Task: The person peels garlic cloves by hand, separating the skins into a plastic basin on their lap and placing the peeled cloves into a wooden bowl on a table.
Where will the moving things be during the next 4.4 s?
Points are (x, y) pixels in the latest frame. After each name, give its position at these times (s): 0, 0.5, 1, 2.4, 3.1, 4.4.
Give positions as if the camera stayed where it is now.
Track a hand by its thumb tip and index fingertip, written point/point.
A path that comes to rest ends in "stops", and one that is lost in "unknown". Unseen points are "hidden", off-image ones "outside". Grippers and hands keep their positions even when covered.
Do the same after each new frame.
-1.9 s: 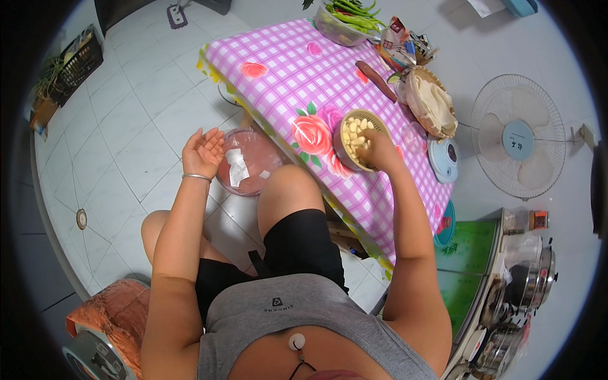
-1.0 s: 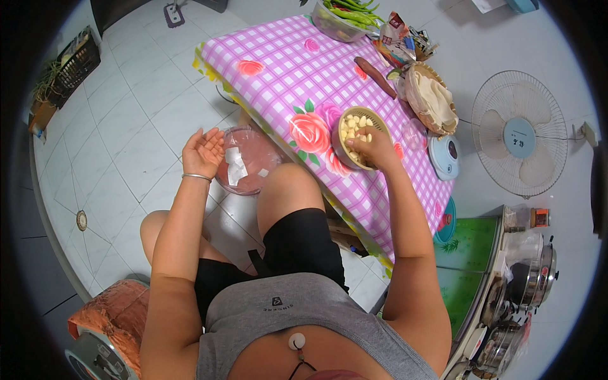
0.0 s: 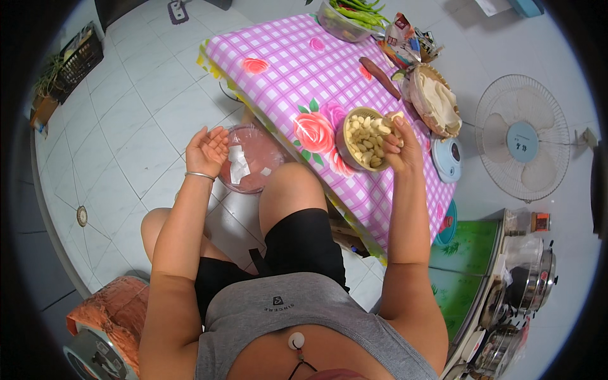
handful of peeled garlic cloves: (390, 127) (257, 130) (213, 140) (230, 130) (229, 134) (219, 145)
left hand: (205, 129)/(220, 129) (207, 126)/(226, 123) (199, 126)/(219, 120) (187, 129)/(206, 120) (189, 131)/(212, 127) (202, 125)/(225, 139)
right hand: (397, 119)/(394, 117) (252, 128)/(254, 124) (206, 146)/(206, 132) (235, 110)/(225, 114) (225, 117)/(224, 119) (230, 118)/(226, 120)

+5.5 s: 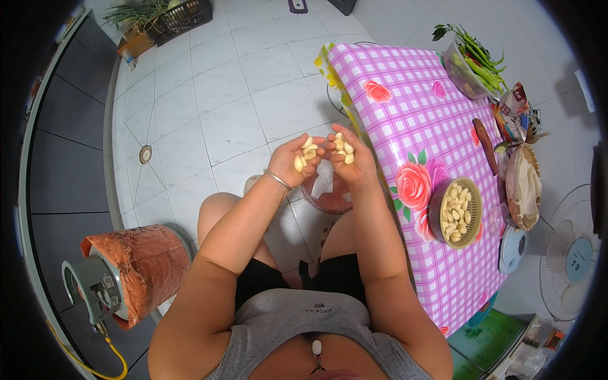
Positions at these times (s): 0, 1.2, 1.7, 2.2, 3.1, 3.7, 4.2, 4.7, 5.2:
handful of peeled garlic cloves: (338, 149) (326, 149) (340, 149) (331, 152) (337, 149) (339, 149) (327, 159) (331, 154) (314, 153)
left hand: (304, 134)/(322, 140) (313, 142)/(319, 145) (304, 138)/(319, 141) (306, 133)/(315, 141) (303, 132)/(314, 142) (305, 134)/(314, 135) (314, 140)/(320, 139) (295, 137)/(307, 136) (295, 138)/(311, 132)
right hand: (346, 132)/(336, 127) (322, 143)/(319, 139) (348, 131)/(343, 133) (330, 142)/(327, 134) (340, 134)/(330, 131) (345, 135)/(337, 128) (320, 141)/(318, 140) (329, 139)/(327, 138) (304, 159)/(301, 145)

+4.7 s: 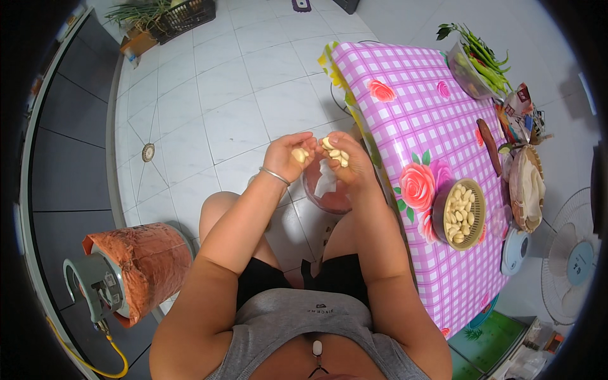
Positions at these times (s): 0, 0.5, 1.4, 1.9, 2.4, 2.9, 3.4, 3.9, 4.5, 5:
handful of peeled garlic cloves: (334, 153) (317, 153) (318, 151) (319, 151) (323, 154) (322, 153) (329, 150) (333, 147) (333, 147) (415, 174)
left hand: (298, 136)/(310, 134) (298, 137)/(314, 131) (285, 121)/(312, 122) (283, 116)/(319, 123) (305, 138)/(316, 126) (307, 135)/(315, 129) (298, 128)/(304, 131) (306, 133)/(313, 129) (313, 137)/(315, 139) (303, 132)/(309, 137)
right hand: (332, 138)/(330, 137) (307, 158)/(304, 144) (315, 150)/(314, 144) (313, 153)/(309, 144) (321, 145)/(314, 139) (320, 146)/(315, 139) (330, 141)/(323, 132) (335, 138)/(330, 129) (338, 141)/(334, 130) (417, 178)/(422, 159)

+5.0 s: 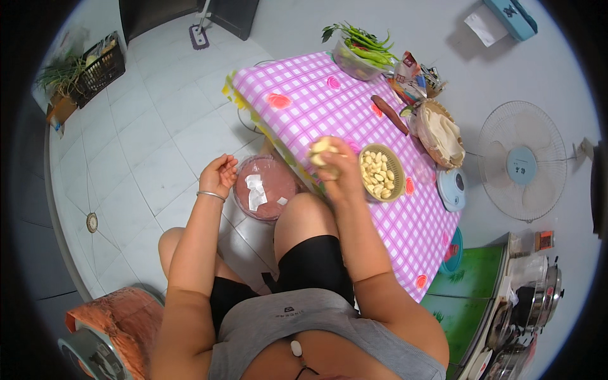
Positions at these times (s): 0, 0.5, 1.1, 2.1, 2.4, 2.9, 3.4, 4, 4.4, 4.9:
handful of peeled garlic cloves: (321, 152) (390, 164) (379, 163) hidden hidden hidden hidden hidden hidden hidden
left hand: (224, 155)/(230, 158) (232, 168)/(237, 173) (168, 255)/(182, 113) unknown
right hand: (324, 154)/(323, 139) (384, 166)/(388, 157) (378, 165)/(383, 159) (388, 172)/(386, 168) (387, 172)/(385, 168) (375, 167)/(375, 163) (362, 175)/(361, 169) (381, 173)/(382, 157) (370, 173)/(370, 159) (361, 171)/(360, 162)

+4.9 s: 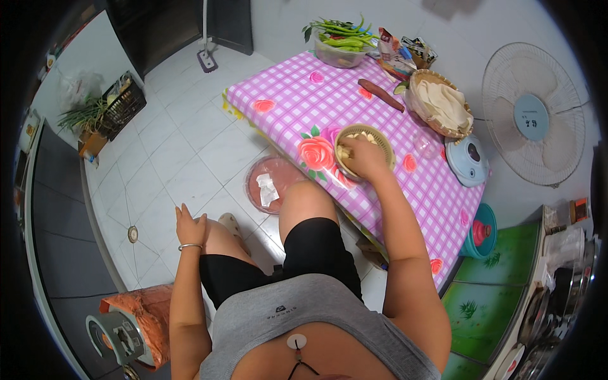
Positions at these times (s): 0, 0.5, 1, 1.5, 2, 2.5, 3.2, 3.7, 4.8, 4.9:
small handful of garlic cloves: hidden hidden hidden hidden (361, 147) (324, 146) (250, 199) (241, 213) (240, 218) (239, 217)
left hand: (203, 216)/(181, 205) (201, 217)/(182, 209) (201, 218)/(185, 209) (200, 218)/(185, 210) (199, 219)/(186, 212) (224, 209)/(215, 197) (240, 188)/(253, 182) (235, 199)/(245, 198) (233, 203)/(243, 206) (233, 203)/(242, 206)
right hand: (346, 155)/(346, 146) (355, 158)/(350, 150) (349, 156)/(344, 150) (348, 156)/(346, 153) (354, 150)/(353, 146) (323, 148)/(320, 149) (250, 206)/(246, 189) (365, 165)/(355, 153) (350, 164)/(346, 152) (349, 163)/(345, 151)

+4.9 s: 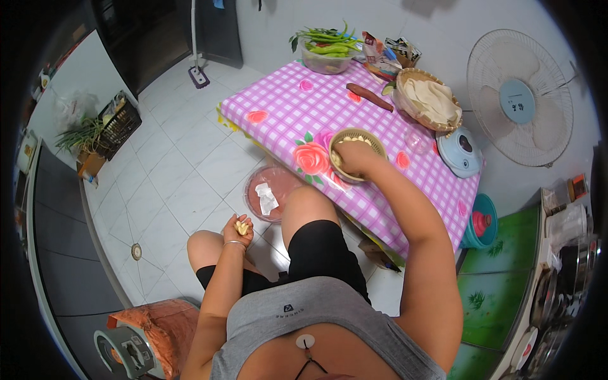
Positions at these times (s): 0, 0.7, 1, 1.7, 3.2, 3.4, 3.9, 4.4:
small handful of garlic cloves: (241, 227) (242, 227) (244, 227) (243, 227) (254, 218) stops
few garlic cloves: hidden (338, 155) (340, 153) (338, 152) (252, 210) (251, 206) (256, 200) (262, 193)
left hand: (234, 213)/(244, 215) (236, 213)/(245, 216) (237, 213)/(246, 216) (237, 213)/(246, 216) (243, 203)/(252, 205) stops
right hand: (345, 165)/(340, 154) (338, 160)/(335, 151) (339, 160)/(337, 150) (336, 159)/(335, 149) (252, 215)/(247, 209) (251, 210)/(244, 205) (249, 201)/(242, 197) (256, 185)/(251, 189)

